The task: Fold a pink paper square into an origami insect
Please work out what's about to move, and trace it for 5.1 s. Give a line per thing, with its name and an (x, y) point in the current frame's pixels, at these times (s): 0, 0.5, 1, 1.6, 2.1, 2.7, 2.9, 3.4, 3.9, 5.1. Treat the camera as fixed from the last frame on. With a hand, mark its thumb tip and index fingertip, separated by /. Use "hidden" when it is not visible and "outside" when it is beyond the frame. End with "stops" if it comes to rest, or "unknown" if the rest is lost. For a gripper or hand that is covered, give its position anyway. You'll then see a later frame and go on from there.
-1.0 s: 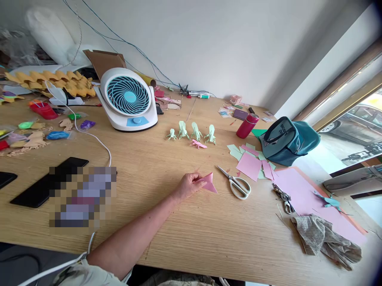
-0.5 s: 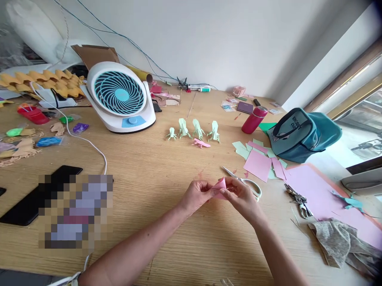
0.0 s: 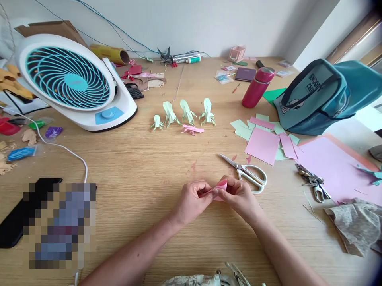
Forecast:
folded pink paper: (220, 190) (221, 193) (213, 188) (212, 189) (210, 191) (209, 193) stops
left hand: (222, 189)/(211, 201) (217, 194)/(208, 201) (216, 187)/(211, 195) (216, 188)/(209, 194) (216, 189)/(210, 195) (215, 192)/(211, 193) (214, 191)/(210, 195) (216, 190)/(213, 193) (215, 190)/(212, 193) (213, 188)/(213, 192)
right hand: (212, 192)/(219, 194) (218, 186)/(223, 189) (215, 191)/(215, 191) (213, 192)/(217, 196) (211, 192)/(217, 198) (210, 193)/(216, 199) stops

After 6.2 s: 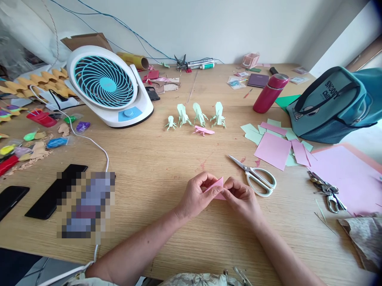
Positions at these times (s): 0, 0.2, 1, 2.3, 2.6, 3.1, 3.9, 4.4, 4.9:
folded pink paper: (217, 188) (220, 187) (224, 192) (225, 187) (228, 190) (226, 187) (221, 186) (217, 189) (216, 190)
left hand: (223, 185)/(218, 188) (221, 185)/(213, 192) (226, 188)/(216, 195) (216, 178)/(214, 187) (218, 181)/(216, 190) (215, 177)/(214, 186) (220, 184)/(216, 187) (212, 179)/(207, 184) (208, 174)/(206, 183)
right hand: (219, 190)/(224, 196) (222, 186)/(225, 192) (221, 190)/(225, 192) (237, 176)/(235, 191) (224, 184)/(227, 191) (232, 178)/(232, 193) (220, 190)/(231, 197) (218, 193)/(231, 201) (220, 196)/(228, 203)

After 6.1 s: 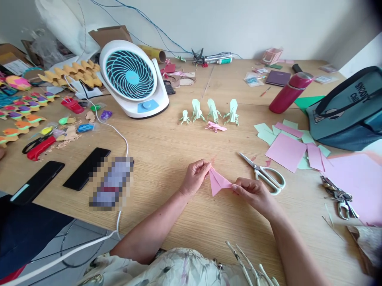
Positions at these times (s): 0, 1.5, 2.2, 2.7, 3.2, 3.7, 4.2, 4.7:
folded pink paper: (217, 181) (221, 176) (220, 182) (215, 182) (218, 182) (221, 184) (223, 185) (225, 187)
left hand: (213, 163)/(211, 174) (217, 168)/(213, 167) (217, 172)/(214, 178) (211, 169)/(208, 176) (206, 178)/(218, 182) (215, 185)/(228, 187) (213, 190)/(225, 184) (214, 194)/(225, 185)
right hand: (232, 187)/(238, 197) (232, 180)/(231, 187) (236, 178)/(233, 175) (226, 189)/(219, 189) (224, 174)/(218, 166) (221, 174)/(218, 177) (239, 186)/(235, 190) (243, 191)/(238, 194)

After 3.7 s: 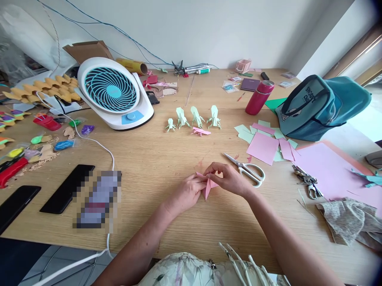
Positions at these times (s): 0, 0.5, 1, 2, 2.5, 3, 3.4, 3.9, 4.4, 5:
folded pink paper: (209, 185) (211, 186) (214, 187) (214, 187) (217, 186) (217, 185) (218, 185) (221, 188) (226, 189) (227, 186)
left hand: (204, 187)/(216, 187) (203, 192)/(214, 184) (204, 195)/(214, 186) (215, 207)/(215, 186) (216, 197)/(215, 183) (214, 195)/(215, 181) (212, 190)/(215, 180) (214, 186)/(217, 182) (221, 188)/(221, 194) (223, 183)/(219, 190)
right hand: (208, 175)/(206, 178) (224, 184)/(221, 188) (229, 189)/(225, 192) (224, 192)/(219, 191) (224, 190)/(219, 189) (222, 197)/(214, 193) (220, 196)/(215, 188) (230, 185)/(228, 176) (226, 189)/(225, 190) (223, 192)/(222, 191)

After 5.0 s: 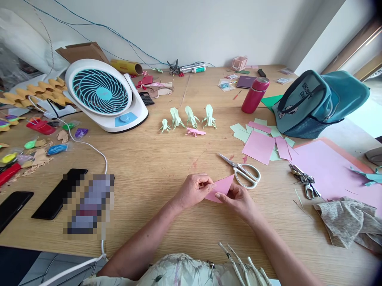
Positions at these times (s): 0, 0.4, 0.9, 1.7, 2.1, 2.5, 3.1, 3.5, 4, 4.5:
folded pink paper: (220, 188) (216, 185) (210, 182) (212, 197) stops
left hand: (215, 185)/(212, 193) (212, 182)/(208, 189) (206, 176)/(201, 185) (211, 187)/(207, 192) (211, 186)/(209, 191) (209, 182)/(211, 185) (208, 200)/(215, 194) (212, 208)/(220, 196) (215, 227)/(220, 197) (216, 231)/(221, 198)
right hand: (215, 195)/(215, 193) (213, 195)/(219, 199) (215, 198)/(221, 203) (217, 190)/(221, 194) (218, 189)/(219, 190) (218, 189)/(220, 195) (222, 187)/(221, 186) (225, 187)/(224, 185) (223, 190)/(223, 189) (222, 191)/(220, 189)

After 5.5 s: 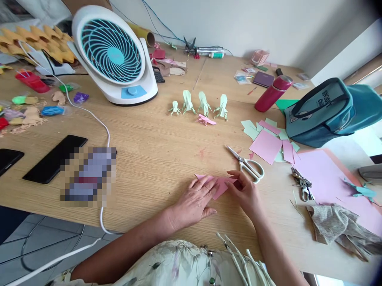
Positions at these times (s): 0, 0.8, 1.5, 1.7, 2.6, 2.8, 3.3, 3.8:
left hand: (216, 211)/(220, 185) (208, 189)/(215, 181) (209, 186)/(214, 182) stops
right hand: (226, 182)/(227, 174) (226, 184)/(228, 173) (223, 183)/(229, 170) (223, 183)/(229, 168) (225, 186)/(218, 180) (225, 188)/(217, 180) (225, 193)/(213, 185) (227, 195)/(216, 186)

